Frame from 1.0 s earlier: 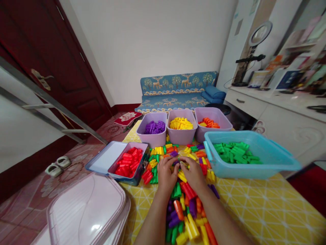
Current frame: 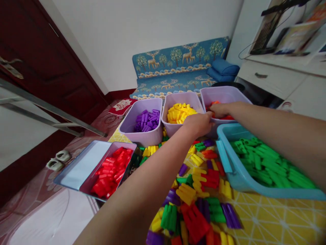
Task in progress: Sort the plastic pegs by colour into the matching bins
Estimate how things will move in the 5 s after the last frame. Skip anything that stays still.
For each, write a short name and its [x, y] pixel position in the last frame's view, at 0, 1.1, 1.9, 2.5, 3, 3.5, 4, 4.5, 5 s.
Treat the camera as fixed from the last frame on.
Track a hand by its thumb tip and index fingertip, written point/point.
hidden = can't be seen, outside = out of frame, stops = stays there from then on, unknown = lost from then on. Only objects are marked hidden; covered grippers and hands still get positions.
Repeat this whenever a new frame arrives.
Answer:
yellow plastic peg: hidden hidden [184, 170] [180, 173] [190, 171] [185, 137] hidden hidden hidden
red plastic peg: hidden hidden hidden hidden hidden hidden hidden [177, 172] [125, 164]

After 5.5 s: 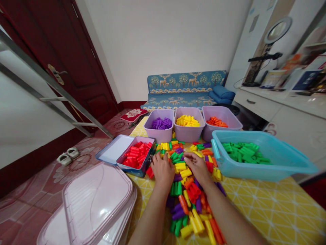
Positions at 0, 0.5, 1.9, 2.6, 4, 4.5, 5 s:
left hand: [169, 161]/[167, 154] [174, 165]/[177, 158] [174, 154]/[176, 157] [168, 156]/[171, 151] [177, 151]/[176, 143] [181, 144]/[178, 137] [183, 145]/[176, 135]
right hand: [184, 158]/[184, 155] [183, 159]/[182, 157] [203, 140]/[204, 138] [170, 149]/[171, 144] [179, 149]/[180, 147] [186, 142]/[187, 134] [186, 127]/[187, 127]

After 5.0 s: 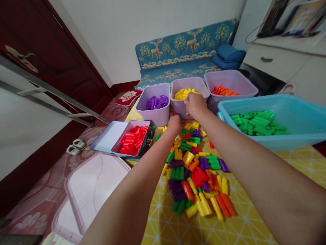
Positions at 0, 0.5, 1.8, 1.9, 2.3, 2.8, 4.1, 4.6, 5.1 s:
heap of mixed-colour pegs: [194, 169] [194, 169] [196, 169] [195, 170] [195, 171] [195, 173] [195, 176] stops
green plastic peg: hidden hidden hidden hidden hidden hidden [180, 146] [181, 142] [232, 110]
left hand: [183, 123]/[175, 113] [183, 121]/[182, 115] [192, 130]/[189, 122] [192, 130]/[190, 128] [179, 133]/[175, 126] [184, 138]/[189, 132] [180, 149]/[182, 136] [181, 143]/[177, 134] [179, 141]/[179, 135]
right hand: [186, 101]/[186, 101] [187, 104]/[188, 104] [185, 104]/[189, 106] [186, 104]/[189, 105] [185, 109]/[190, 98] [186, 133]/[188, 138] [190, 148]/[184, 137] [181, 149]/[181, 142] [227, 114]/[228, 114]

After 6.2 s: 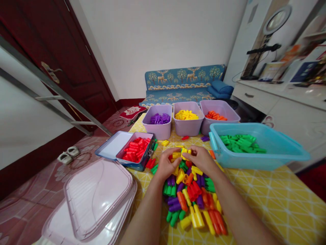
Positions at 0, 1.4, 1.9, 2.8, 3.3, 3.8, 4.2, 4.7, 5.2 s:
green plastic peg: hidden hidden [181, 159] [182, 148] [189, 141] [244, 134] hidden hidden hidden
left hand: [181, 157]/[181, 150] [171, 152]/[174, 149] [176, 160]/[178, 151] [179, 154]/[177, 146] [176, 160]/[180, 151] [175, 159]/[178, 153] [177, 158]/[178, 153] [178, 163]/[180, 148] [177, 156]/[178, 146]
right hand: [183, 154]/[189, 157] [185, 160]/[179, 147] [188, 171]/[178, 152] [182, 149]/[181, 146] [189, 143]/[188, 140] [251, 133]/[242, 128] [186, 161]/[182, 147] [183, 162]/[179, 143] [179, 157]/[176, 143]

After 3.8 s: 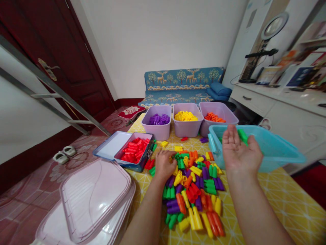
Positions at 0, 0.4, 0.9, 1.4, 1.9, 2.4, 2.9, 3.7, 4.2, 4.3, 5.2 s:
green plastic peg: hidden hidden [179, 156] [179, 154] [180, 154] [176, 152] [179, 158] [180, 158] [181, 152] [181, 154] [229, 133]
left hand: [174, 160]/[177, 154] [176, 159]/[177, 154] [177, 164]/[179, 149] [176, 157]/[178, 147] [174, 152]/[176, 150] [172, 152]/[174, 147] [169, 153]/[163, 144] [174, 159]/[178, 151] [177, 154]/[174, 145] [176, 153]/[175, 147] [169, 151]/[169, 145]
right hand: [250, 135]/[241, 130] [185, 163]/[182, 148] [182, 163]/[178, 145] [178, 158]/[176, 144] [178, 157]/[175, 149] [178, 157]/[176, 150] [180, 162]/[174, 151] [183, 165]/[176, 149] [181, 157]/[178, 145] [180, 157]/[177, 149] [226, 133]/[222, 132]

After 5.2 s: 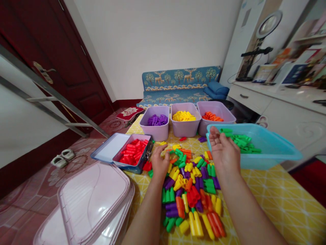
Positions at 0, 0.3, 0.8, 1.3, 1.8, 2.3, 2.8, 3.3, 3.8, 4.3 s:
green plastic peg: hidden hidden [176, 153] [176, 152] [179, 156] [223, 128] [221, 139] hidden hidden hidden
orange plastic peg: hidden hidden hidden hidden hidden hidden hidden [176, 149] [178, 151] [186, 147]
left hand: [167, 151]/[168, 146] [187, 167]/[188, 162] [170, 160]/[173, 154] [171, 155]/[173, 151] [171, 160]/[179, 150] [177, 160]/[177, 156] [175, 157]/[176, 155] [177, 153]/[173, 145] [175, 156]/[177, 146] [175, 153]/[176, 147]
right hand: [223, 132]/[219, 132] [208, 133]/[202, 133] [189, 160]/[187, 152] [181, 164]/[173, 159] [185, 157]/[180, 152] [223, 132]/[226, 129] [192, 143]/[189, 141] [181, 149]/[177, 147] [180, 151]/[177, 146] [186, 151]/[182, 145]

